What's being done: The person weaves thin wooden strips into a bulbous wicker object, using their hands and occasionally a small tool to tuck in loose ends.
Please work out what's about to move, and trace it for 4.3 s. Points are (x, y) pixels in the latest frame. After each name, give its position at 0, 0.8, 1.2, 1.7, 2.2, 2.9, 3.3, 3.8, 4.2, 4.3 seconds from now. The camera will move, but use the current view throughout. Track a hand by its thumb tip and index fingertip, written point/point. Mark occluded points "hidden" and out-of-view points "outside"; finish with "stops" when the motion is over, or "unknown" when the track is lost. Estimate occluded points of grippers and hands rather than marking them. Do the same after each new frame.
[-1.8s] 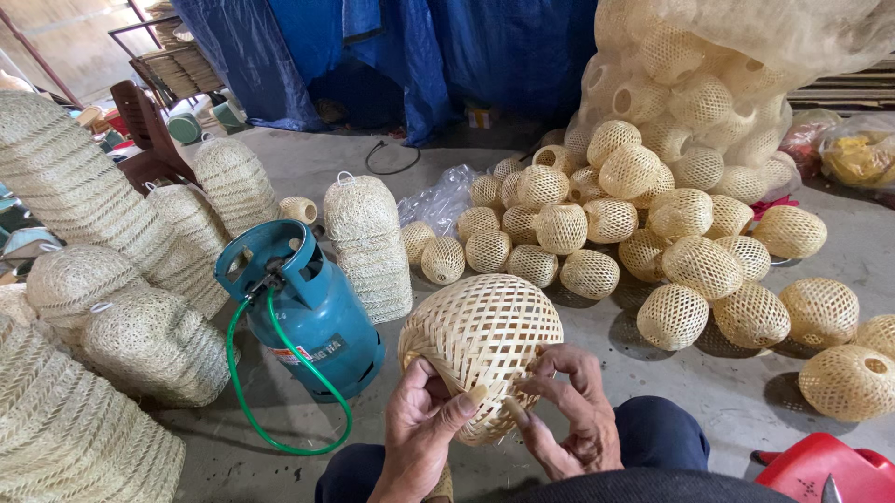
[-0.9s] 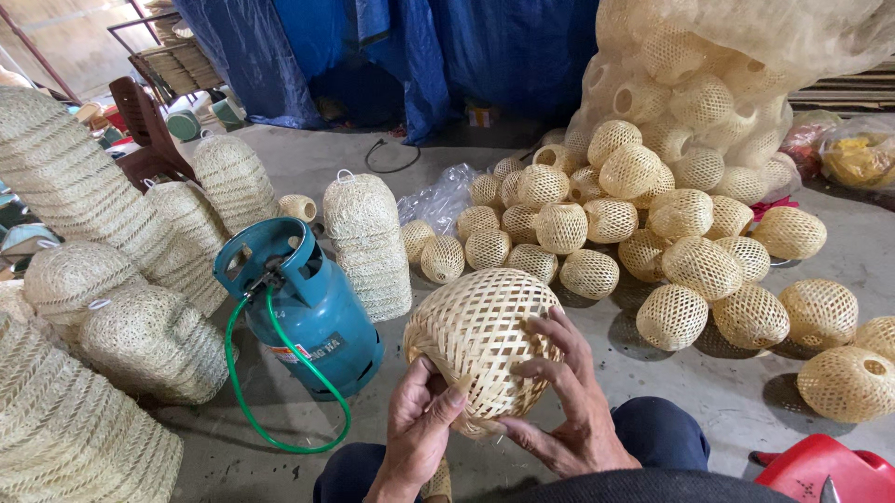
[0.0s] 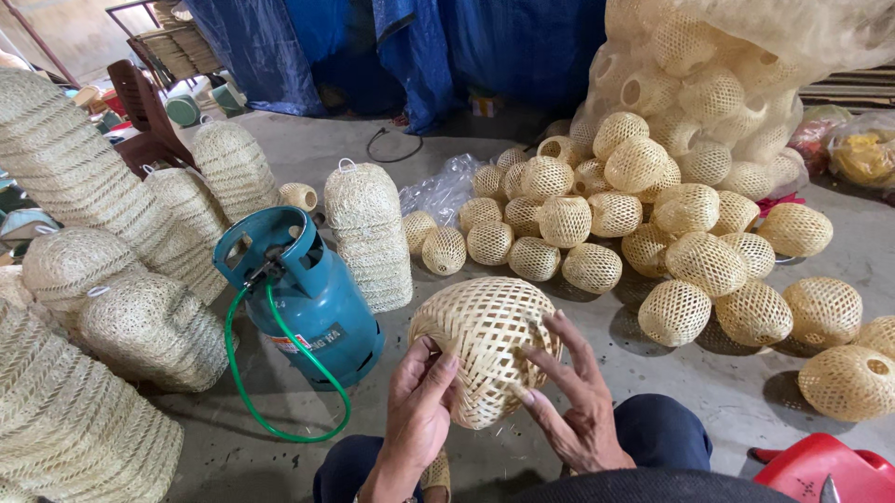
left hand: (445, 357)/(460, 341) (453, 366)/(462, 358) (449, 365)/(456, 364) (458, 361)/(465, 358) (471, 363)/(472, 330) (472, 363)/(472, 341) (472, 369)/(469, 347) (475, 378)/(469, 355) (437, 355)/(452, 344) (434, 351)/(448, 340)
right hand: (513, 392)/(520, 353) (514, 390)/(521, 370) (500, 394)/(510, 377) (496, 412)/(498, 372) (552, 365)/(562, 319) (551, 361)/(564, 316) (511, 403)/(527, 374) (499, 404)/(517, 375) (555, 365)/(569, 326) (572, 354)/(586, 314)

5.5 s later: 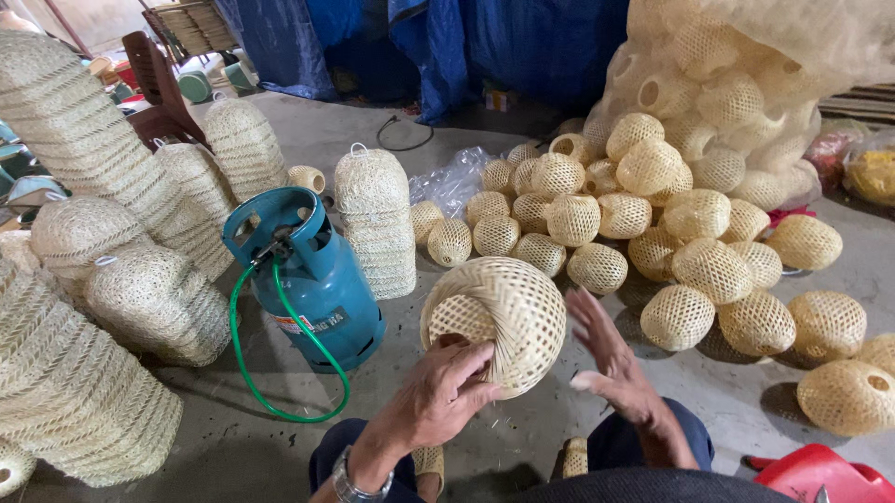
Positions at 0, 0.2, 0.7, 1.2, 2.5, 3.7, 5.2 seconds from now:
bulbous woven bamboo lantern shade: (494, 327) (502, 329) (491, 330) (516, 334) (502, 360) (502, 358) (492, 351)
left hand: (502, 390)/(496, 344) (496, 398)/(504, 361) (484, 393)/(505, 370) (490, 402)/(444, 314) (454, 354)/(457, 290) (476, 327)/(454, 281) (468, 345)/(439, 284)
right hand: (575, 382)/(584, 289) (554, 402)/(562, 274) (547, 395)/(554, 276) (556, 406)/(583, 276) (560, 360)/(547, 272) (520, 328)/(534, 273) (514, 389)/(551, 284)

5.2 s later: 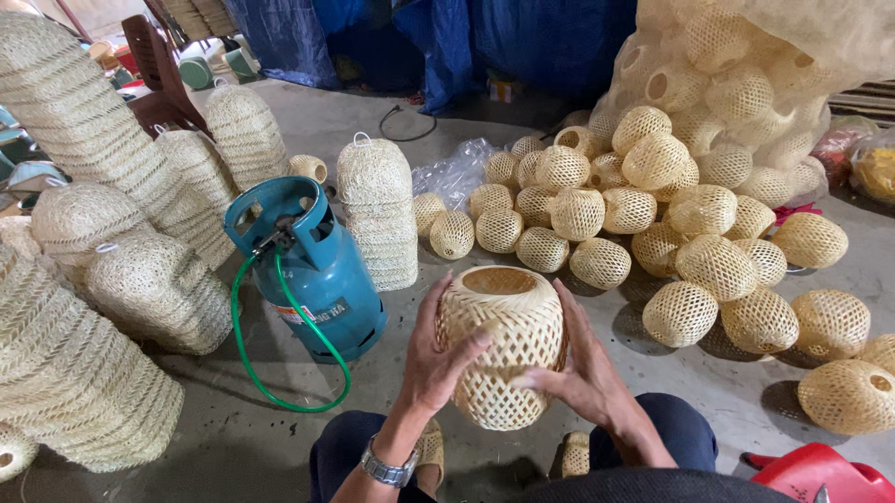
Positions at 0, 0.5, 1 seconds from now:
left hand: (479, 340)/(449, 276) (458, 329)/(458, 286) (481, 337)/(465, 276)
right hand: (523, 386)/(562, 280) (564, 359)/(561, 286) (584, 334)/(577, 290)

